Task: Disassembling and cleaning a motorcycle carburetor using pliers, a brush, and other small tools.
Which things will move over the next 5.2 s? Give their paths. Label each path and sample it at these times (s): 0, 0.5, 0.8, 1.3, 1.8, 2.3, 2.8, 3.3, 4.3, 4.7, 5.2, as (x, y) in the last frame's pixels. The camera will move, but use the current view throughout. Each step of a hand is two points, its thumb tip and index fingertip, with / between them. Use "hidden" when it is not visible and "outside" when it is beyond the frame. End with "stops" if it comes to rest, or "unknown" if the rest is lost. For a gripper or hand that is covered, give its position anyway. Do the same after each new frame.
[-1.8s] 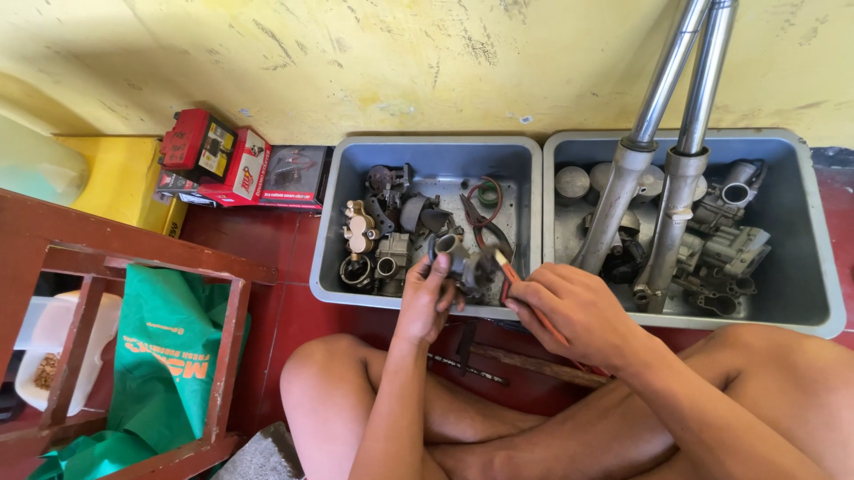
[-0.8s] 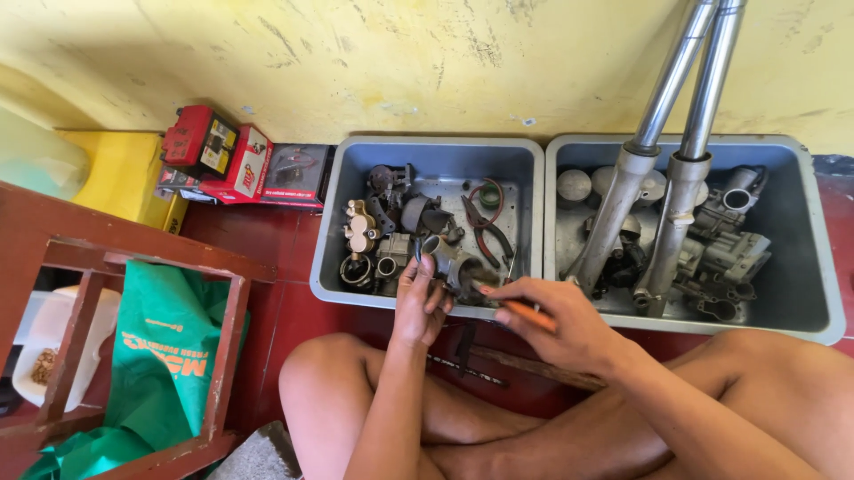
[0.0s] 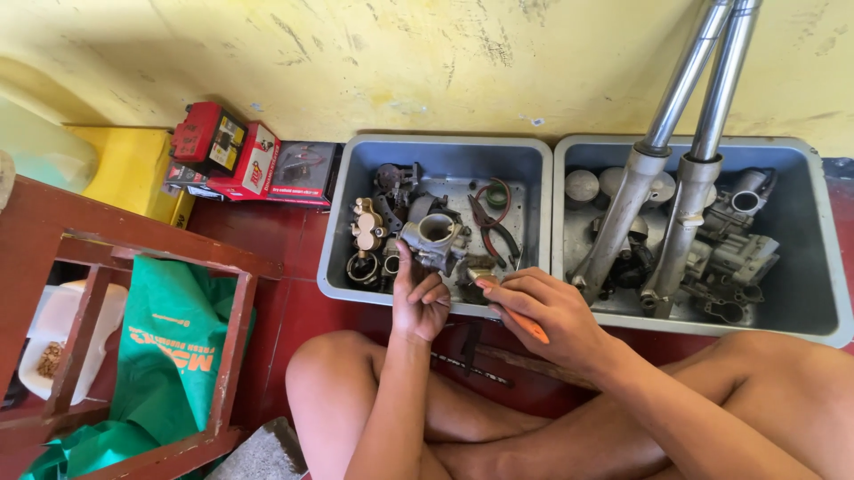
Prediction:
silver carburetor with round throat: (435, 243) (460, 244) (467, 244) (476, 247) (473, 254) (484, 263) (471, 256) (472, 257) (480, 247) (495, 256) (508, 249)
orange-handled paintbrush: (510, 308) (518, 284) (521, 267) (518, 279) (531, 296) (533, 256) (538, 277) (541, 268) (516, 247) (523, 245) (552, 230)
left hand: (392, 238)/(424, 242) (426, 249)/(444, 226) (443, 250)/(465, 227) (475, 270)/(488, 291) (462, 268)/(471, 291) (487, 277)/(498, 275) (475, 270)/(448, 252) (477, 268)/(450, 250) (447, 250)/(452, 227) (477, 264)/(481, 234) (486, 269)/(495, 245)
right hand: (495, 300)/(481, 287) (506, 280)/(497, 266) (510, 266)/(500, 250) (503, 273)/(494, 260) (514, 290)/(508, 292) (523, 256)/(508, 236) (523, 283)/(514, 274) (524, 268)/(507, 266) (496, 282)/(499, 238) (505, 271)/(510, 236) (528, 247)/(545, 223)

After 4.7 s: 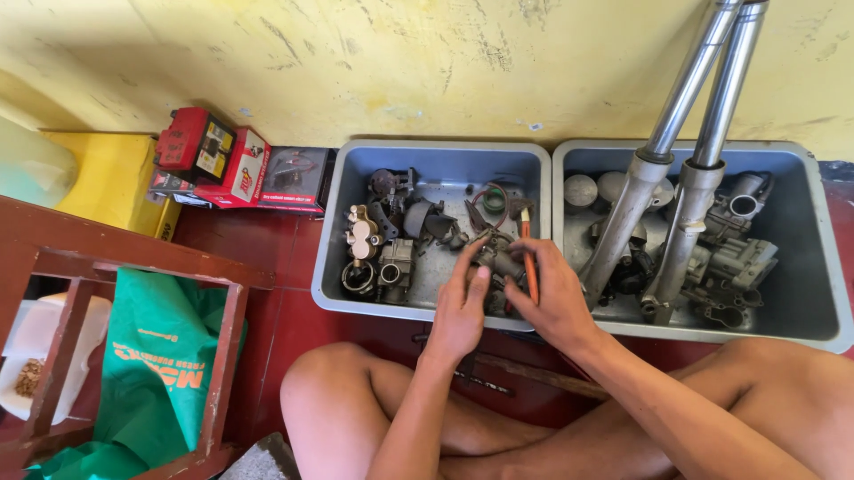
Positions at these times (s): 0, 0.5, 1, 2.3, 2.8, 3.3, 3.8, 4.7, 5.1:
silver carburetor with round throat: (498, 264) (516, 265) (503, 290) (485, 306) (470, 287) (487, 290) (494, 279) (491, 268) (489, 270)
orange-handled paintbrush: (527, 253) (556, 238) (542, 246) (542, 243) (581, 234) (556, 269) (522, 299) (518, 282) (521, 281)
left hand: (481, 273)/(484, 241) (489, 278)/(498, 253) (495, 260)/(493, 249) (469, 260)/(473, 258) (440, 243)/(455, 241) (460, 246)/(466, 243) (463, 251)/(473, 246) (452, 248)/(464, 239) (439, 247)/(457, 238)
right hand: (509, 280)/(513, 244) (532, 255)/(548, 230) (519, 262)/(532, 238) (520, 246)/(532, 233) (565, 220)/(565, 229) (542, 253)/(545, 279) (501, 319)/(494, 298) (500, 296)/(496, 288) (503, 299)/(496, 289)

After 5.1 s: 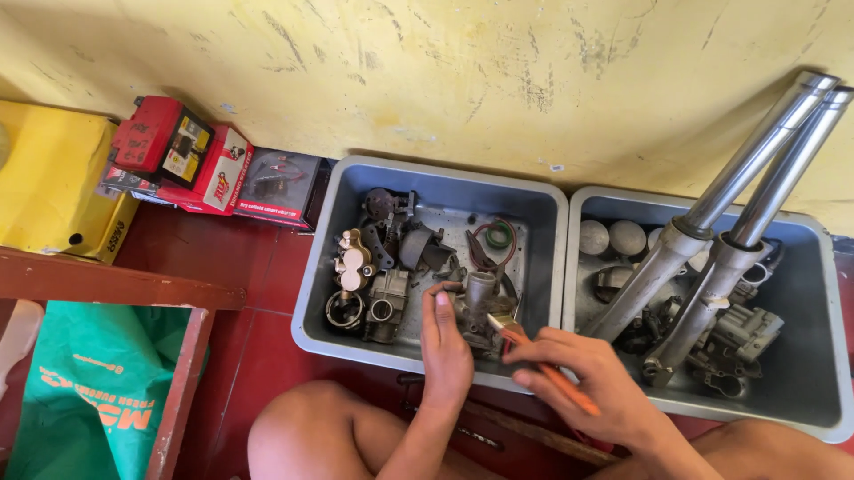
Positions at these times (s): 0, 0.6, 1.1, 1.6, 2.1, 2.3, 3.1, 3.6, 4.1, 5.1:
silver carburetor with round throat: (482, 307) (459, 293) (448, 289) (643, 267) (723, 296) (723, 279) (737, 288) stops
orange-handled paintbrush: (538, 360) (565, 358) (589, 388) (812, 335) outside outside (535, 342) (498, 291) (497, 300) (486, 308)
grimy blocky carburetor body: (387, 304) (387, 304) (387, 304) (387, 304) (387, 304) (387, 304) (370, 295) (417, 268) (423, 272) (433, 312)
left hand: (441, 300)/(461, 288) (420, 293)/(448, 281) (436, 303)/(446, 291) (698, 333)/(696, 284) (848, 423)/(824, 378) (786, 431)/(776, 402) (378, 318)/(355, 288) (411, 277)/(395, 252) (432, 292)/(420, 274) (388, 237)/(365, 217)
right hand: (517, 379)/(508, 365) (550, 377)/(537, 370) (568, 390)/(559, 399) (761, 350)/(751, 271) outside outside (529, 312)/(513, 327) (485, 294)/(486, 274) (482, 308)/(486, 284) (472, 316)/(476, 290)

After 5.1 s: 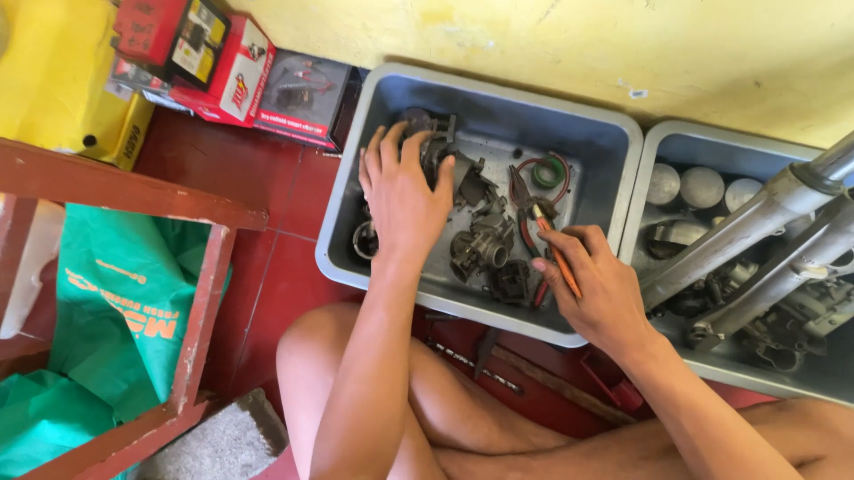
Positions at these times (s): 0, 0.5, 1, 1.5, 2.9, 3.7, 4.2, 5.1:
orange-handled paintbrush: (558, 253) (556, 254) (551, 263) (526, 257) stops
dark grey brake caliper: (427, 177) (431, 180) (432, 225) (434, 224) (457, 266) (510, 289) stops
wooden-handled hammer: (544, 379) (544, 379) (544, 379) (544, 379) (511, 354) (651, 311) (613, 328) (674, 312)
left hand: (451, 164)/(427, 138) (450, 175)/(442, 161) (384, 180)/(421, 169) (392, 194)/(411, 175) (471, 266)/(445, 233) (542, 316)/(527, 267) (540, 316)/(525, 266) (540, 306)/(526, 261)
right hand: (540, 261)/(545, 232) (538, 262)/(543, 235) (532, 267)/(539, 241) (545, 286)/(552, 247) (544, 388)/(548, 356) (651, 354)/(640, 323) (614, 371)/(620, 331) (665, 363)/(679, 323)

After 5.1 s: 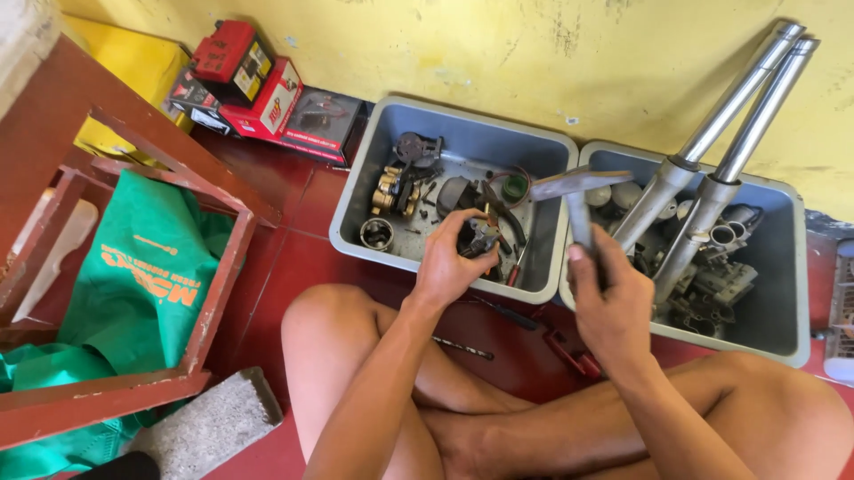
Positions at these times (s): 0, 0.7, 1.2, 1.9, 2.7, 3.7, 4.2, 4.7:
dark grey brake caliper: (476, 236) (470, 233) (473, 232) (457, 224) (487, 228) (436, 224) (438, 223) (446, 227)
wooden-handled hammer: (582, 233) (550, 247) (595, 224) (560, 276) (540, 284) (531, 285) stops
slim metal wrench: (460, 347) (460, 347) (460, 347) (460, 347) (460, 347) (460, 347) (468, 357) (527, 223)
left hand: (497, 246)/(486, 214) (491, 240)/(479, 211) (494, 240)/(482, 209) (483, 229)/(461, 200) (495, 242)/(493, 195) (416, 212)/(425, 204) (437, 215)/(430, 194) (471, 234)/(464, 211)
right hand: (574, 253)/(581, 229) (554, 264)/(552, 242) (587, 233)/(599, 209) (543, 278)/(552, 253) (516, 217)/(528, 241) (484, 371)/(478, 353) (488, 376)/(501, 358) (561, 245)/(553, 244)

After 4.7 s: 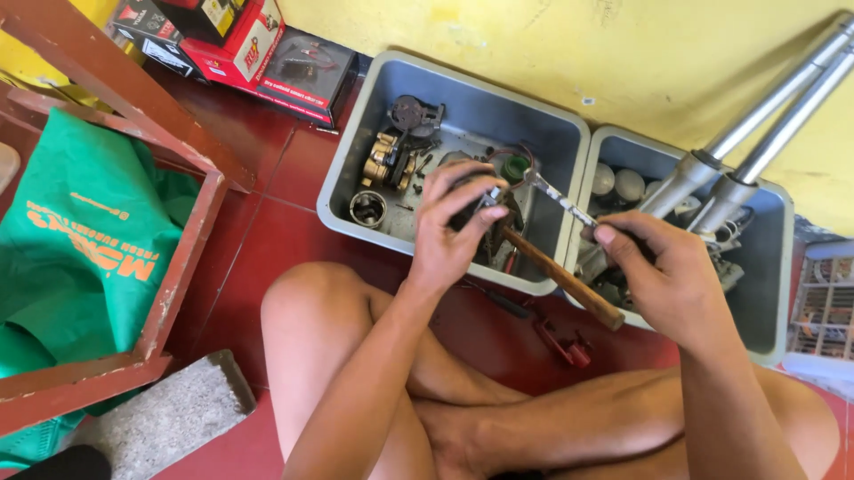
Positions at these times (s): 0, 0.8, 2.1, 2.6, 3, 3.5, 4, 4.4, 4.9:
dark grey brake caliper: (480, 203) (493, 184) (507, 198) (514, 203) (516, 205) (517, 209) (516, 229) (519, 227) (510, 225)
slim metal wrench: (570, 207) (543, 199) (611, 199) (544, 213) (542, 218) (550, 209) (564, 197) (566, 202) (557, 203)
left hand: (509, 214)/(504, 187) (503, 187)/(511, 175) (502, 202)/(513, 196) (512, 210)/(521, 200) (509, 210)/(521, 201) (518, 206)/(523, 203) (519, 210)/(534, 208) (540, 252)/(545, 218) (521, 248)/(528, 208)
right hand: (609, 236)/(597, 233) (576, 250)/(567, 224) (608, 237)/(614, 228) (559, 261)/(551, 236) (554, 270)/(546, 243) (557, 255)/(552, 234) (563, 230)/(564, 221) (565, 233)/(564, 225) (552, 237)/(547, 234)

